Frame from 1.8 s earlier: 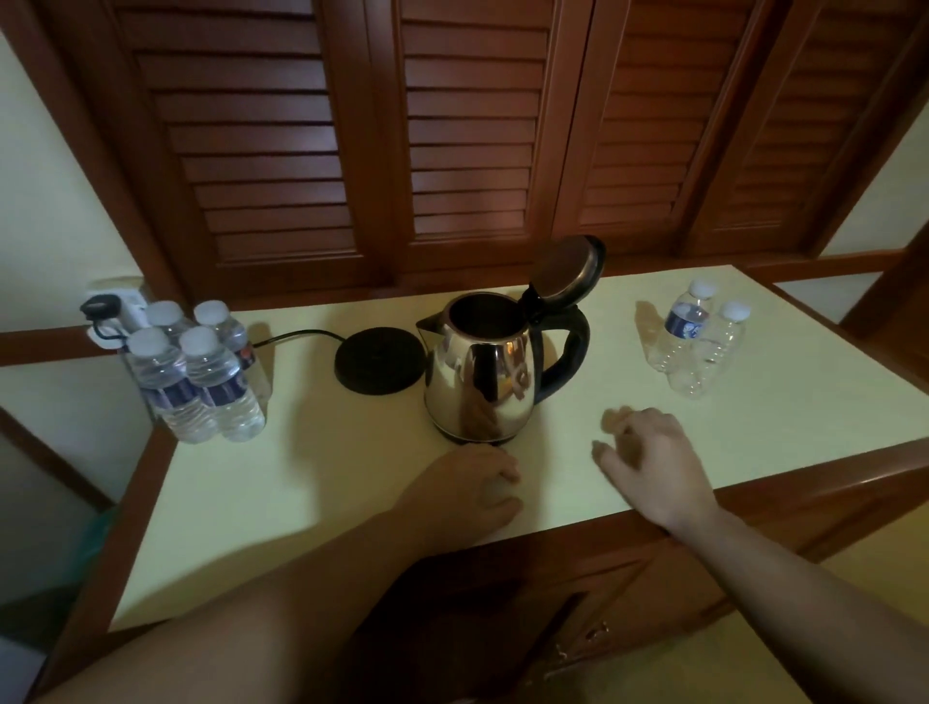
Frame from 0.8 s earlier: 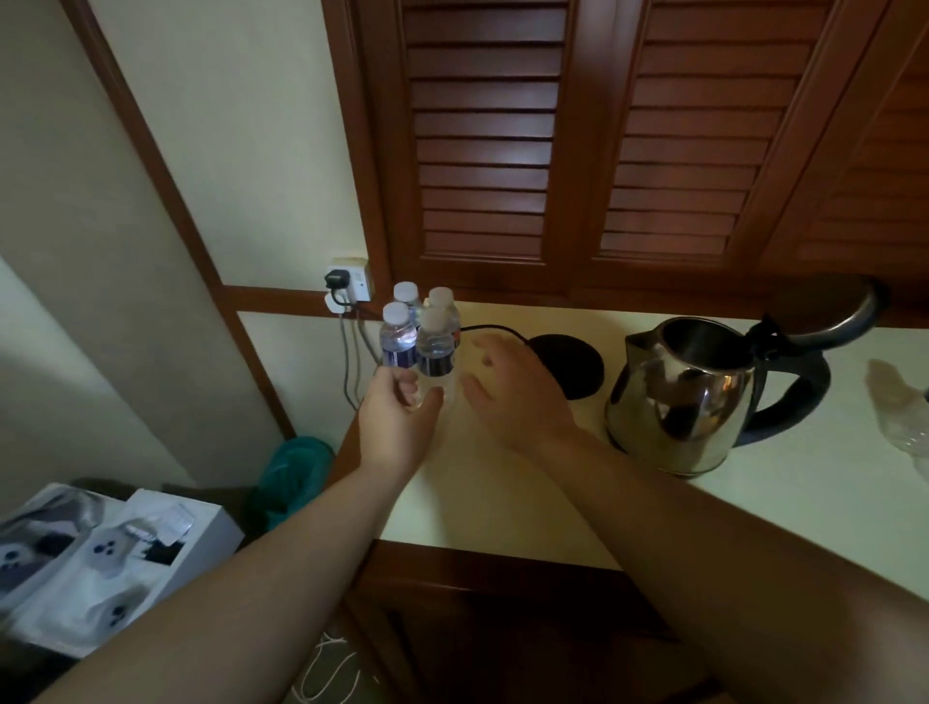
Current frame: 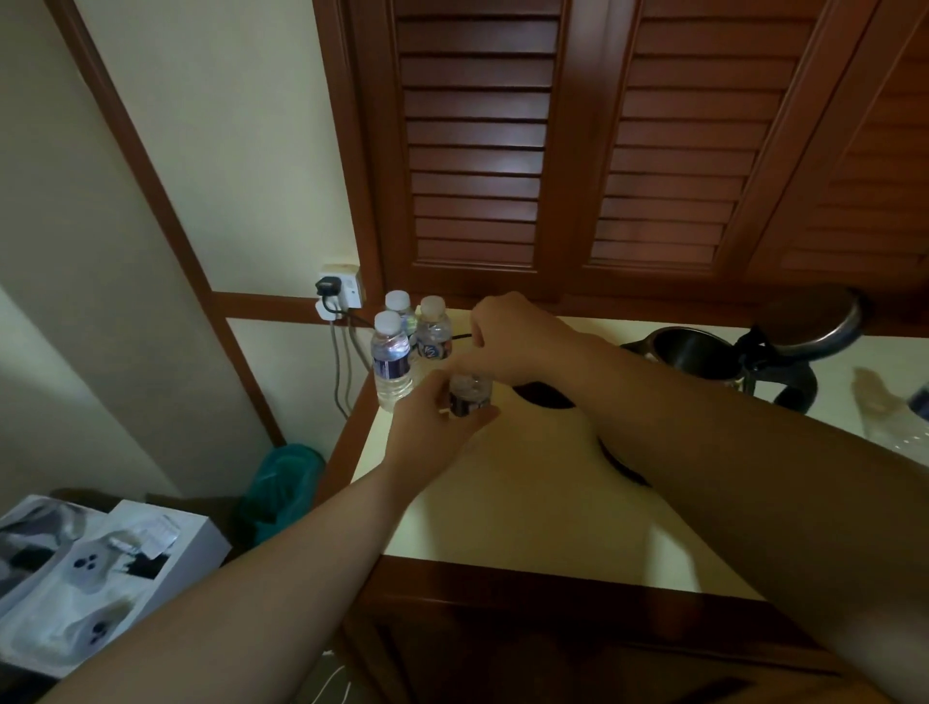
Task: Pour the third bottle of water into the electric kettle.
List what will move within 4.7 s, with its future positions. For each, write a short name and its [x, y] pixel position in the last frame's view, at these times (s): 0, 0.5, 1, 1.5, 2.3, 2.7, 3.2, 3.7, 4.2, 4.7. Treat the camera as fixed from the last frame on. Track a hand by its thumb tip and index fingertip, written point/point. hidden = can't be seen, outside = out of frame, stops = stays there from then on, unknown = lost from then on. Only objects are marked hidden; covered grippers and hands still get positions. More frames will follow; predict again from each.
small water bottle with blue label: [467, 395] [486, 413] [486, 414] [487, 413] [533, 372] [590, 336] [601, 309] [608, 304] [612, 297] [624, 287]
white bottle cap: hidden hidden hidden [541, 399] hidden hidden [539, 470] stops
left hand: [493, 409]/[468, 376] [503, 443]/[498, 418] [501, 449]/[500, 418] [503, 452]/[498, 417] [553, 410]/[539, 367] [588, 374]/[590, 321] [586, 323]/[611, 275] [592, 308]/[621, 264] [598, 303]/[630, 254] [609, 283]/[649, 243]
right hand: [439, 363]/[489, 355] [474, 375]/[518, 361] [464, 372]/[516, 364] [534, 410]/[539, 392] [688, 511]/[699, 516] [702, 496]/[728, 447] stops

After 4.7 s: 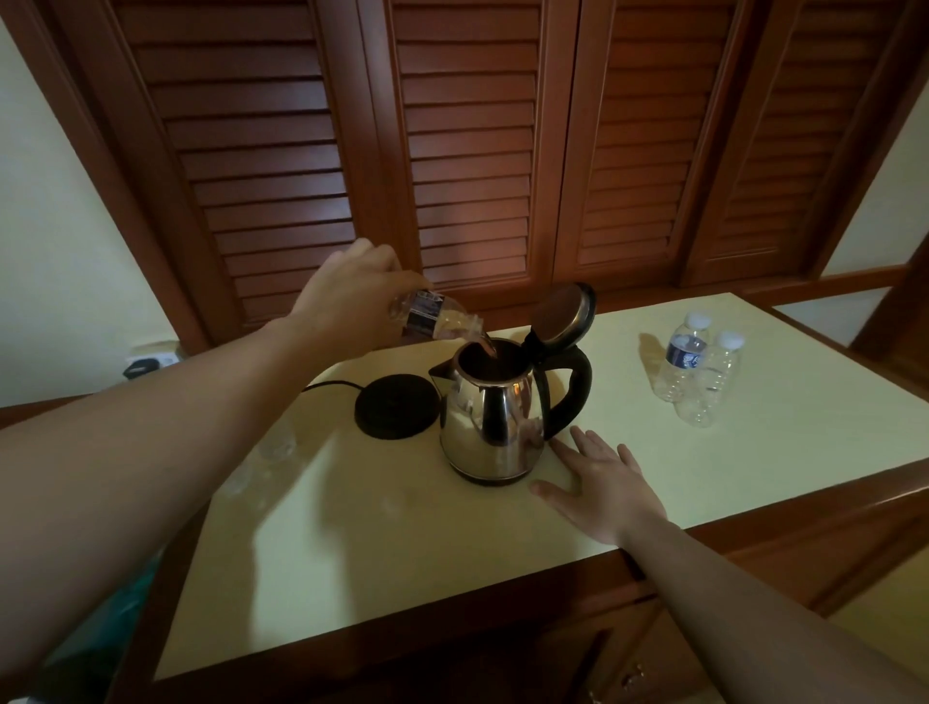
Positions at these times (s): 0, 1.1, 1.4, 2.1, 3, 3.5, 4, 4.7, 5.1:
small water bottle with blue label: [424, 315] [450, 309] [424, 321] [340, 415] [289, 478] [307, 464] [346, 466] [686, 432] [746, 417]
white bottle cap: [393, 504] [393, 504] [393, 504] [393, 504] [358, 449] [376, 441] [403, 436] [715, 392] [764, 372]
left hand: [403, 315]/[428, 273] [425, 298]/[458, 272] [420, 345]/[421, 291] [359, 448]/[341, 415] [305, 504]/[316, 451] [332, 493]/[334, 432] [373, 493]/[367, 442] [509, 525]/[506, 501] [506, 527]/[505, 504]
right hand: [537, 480]/[554, 431] [539, 479]/[554, 433] [538, 480]/[553, 432] [418, 507]/[420, 478] [360, 456]/[356, 436] [372, 422]/[385, 447] [401, 427]/[419, 454] [670, 427]/[693, 424] [718, 421]/[759, 400]

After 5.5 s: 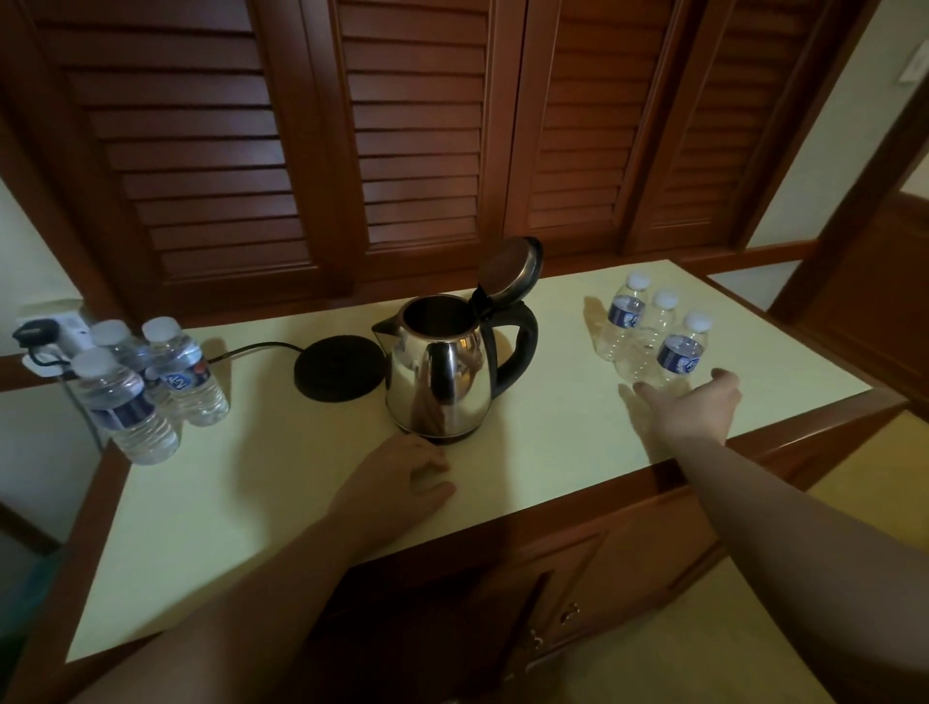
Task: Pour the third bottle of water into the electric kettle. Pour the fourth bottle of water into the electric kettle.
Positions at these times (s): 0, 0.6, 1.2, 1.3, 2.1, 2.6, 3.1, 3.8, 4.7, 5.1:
small water bottle with blue label: [125, 408] [125, 408] [125, 408] [125, 408] [268, 431] [279, 428] [279, 431] [261, 431] [335, 334] [355, 302]
white bottle cap: [93, 363] [93, 363] [93, 363] [93, 363] [263, 387] [264, 387] [254, 384] hidden [335, 456] [335, 456]
left hand: [452, 483]/[450, 463] [373, 495]/[368, 477] [196, 465]/[116, 441] [158, 432]/[60, 426] [295, 457]/[270, 431] [300, 459]/[286, 424] [300, 459]/[287, 421] [278, 462]/[262, 423] [342, 365]/[342, 313] [360, 331]/[367, 274]
right hand: [639, 382]/[709, 376] [443, 465]/[454, 474] [292, 475]/[302, 435] [297, 473]/[304, 436] [221, 394]/[269, 392] [249, 397]/[245, 387] [241, 408]/[250, 382] [327, 468]/[323, 448] [482, 433]/[509, 406] [486, 431]/[508, 401]

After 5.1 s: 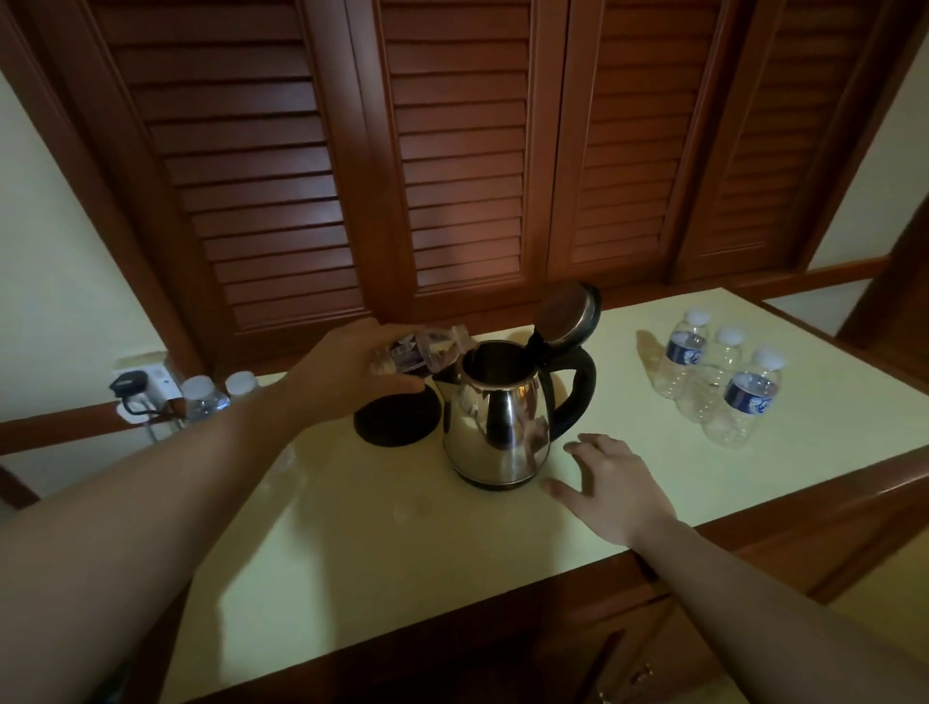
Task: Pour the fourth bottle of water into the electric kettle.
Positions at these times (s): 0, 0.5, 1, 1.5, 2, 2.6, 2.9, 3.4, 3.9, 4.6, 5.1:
small water bottle with blue label: [417, 353] [428, 342] [427, 340] [428, 341] [430, 345] [443, 334] [454, 334] [414, 342] [349, 442] [288, 516] [290, 510]
white bottle cap: [405, 509] [405, 509] [405, 509] [405, 509] [405, 509] [405, 509] [405, 509] [405, 509] [405, 509] [356, 486] [322, 470]
left hand: [424, 382]/[428, 326] [433, 372]/[441, 315] [433, 369]/[443, 311] [434, 368]/[446, 314] [435, 372]/[451, 317] [441, 360]/[467, 297] [440, 357]/[488, 305] [420, 372]/[414, 312] [364, 471]/[345, 422] [312, 540]/[294, 485] [310, 541]/[300, 480]
right hand: [546, 477]/[566, 444] [550, 474]/[567, 444] [548, 470]/[565, 431] [549, 471]/[566, 431] [550, 471]/[566, 432] [550, 471]/[567, 432] [550, 471]/[567, 432] [549, 472]/[565, 432] [458, 532]/[466, 508] [378, 500]/[387, 496] [343, 468]/[339, 455]

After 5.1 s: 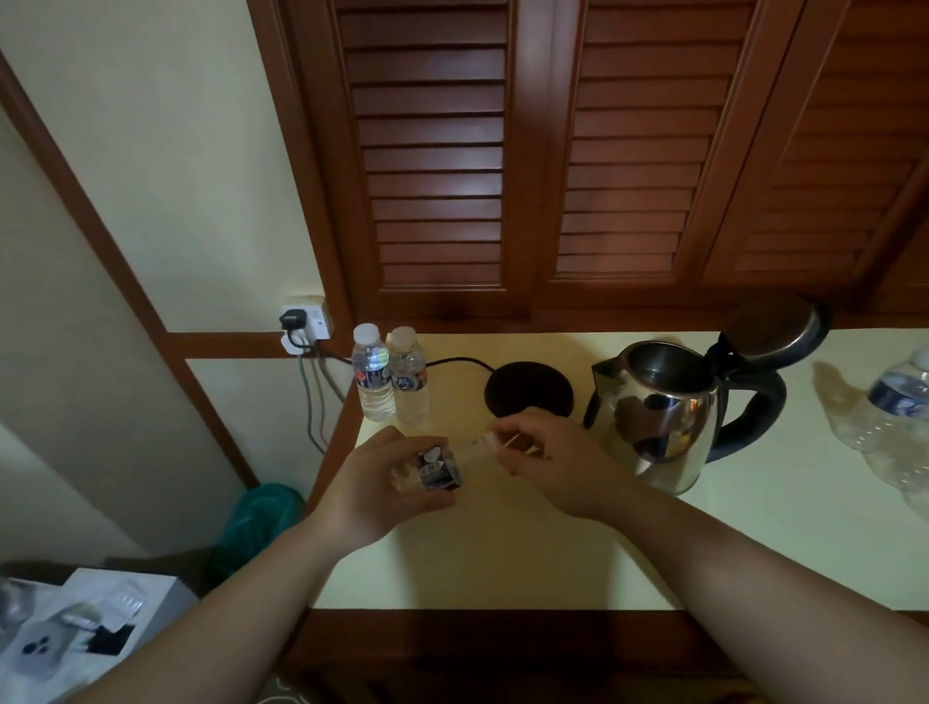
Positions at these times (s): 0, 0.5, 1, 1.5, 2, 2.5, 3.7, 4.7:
small water bottle with blue label: [438, 466] [451, 466] [457, 456] [492, 458] [663, 488] outside hidden [815, 391]
white bottle cap: [495, 438] [507, 446] [524, 440] [542, 433] [709, 450] outside hidden [829, 348]
left hand: [452, 500]/[446, 440] [463, 501]/[464, 438] [465, 491]/[470, 426] [505, 490]/[500, 436] [627, 547]/[610, 493] [796, 582]/[786, 558] [795, 553]/[787, 521] [800, 551]/[787, 525]
right hand: [493, 439]/[485, 425] [501, 436]/[517, 467] [502, 433]/[508, 446] [522, 445]/[532, 459] [665, 472]/[663, 470] [925, 507]/outside [778, 376]/[786, 348] [787, 416]/[837, 398]

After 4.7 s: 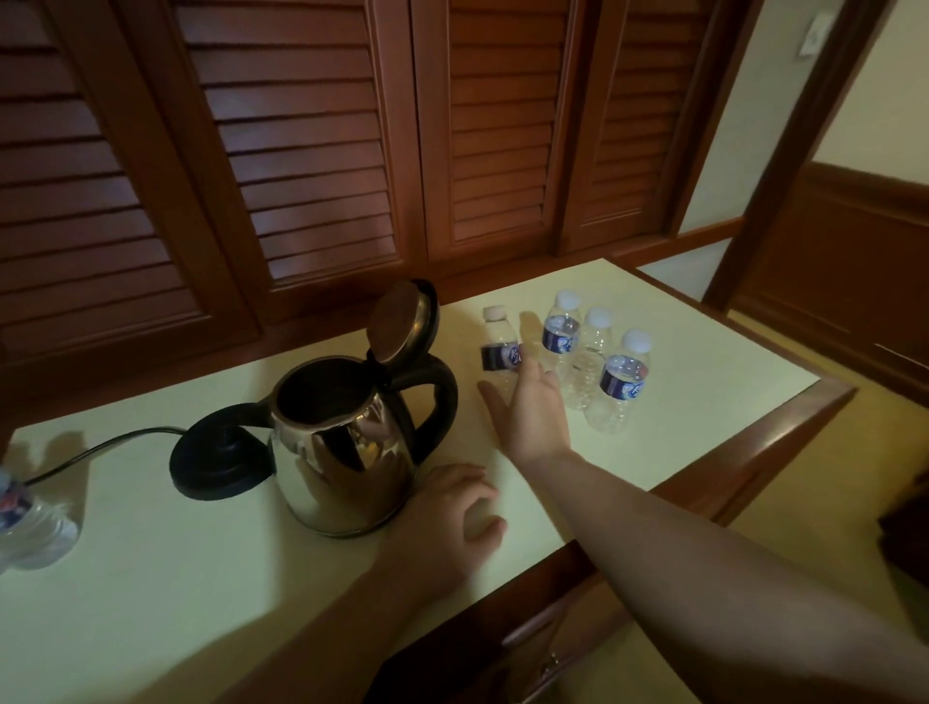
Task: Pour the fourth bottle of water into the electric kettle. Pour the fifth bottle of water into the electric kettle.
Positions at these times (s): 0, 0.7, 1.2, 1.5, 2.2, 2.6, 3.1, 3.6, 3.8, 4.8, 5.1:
small water bottle with blue and red label: outside outside outside outside outside outside [81, 616] [96, 607] [98, 609] [156, 513] [185, 413]
white bottle cap: [495, 312] [528, 313] stops
left hand: [504, 520]/[499, 492] [501, 520]/[495, 500] [386, 594]/[389, 572] [215, 628]/[206, 615] outside outside [130, 654]/[83, 597] [135, 651]/[106, 596] [137, 650]/[109, 596] [176, 549]/[136, 501] [198, 455]/[162, 393]
right hand: [485, 384]/[519, 352] [511, 401]/[541, 382] [398, 511]/[409, 520] [237, 586]/[249, 558] [152, 592]/[171, 524] [158, 591]/[178, 527] outside/[49, 583] outside outside/[3, 592] [345, 580]/[384, 579] [400, 512]/[439, 449]

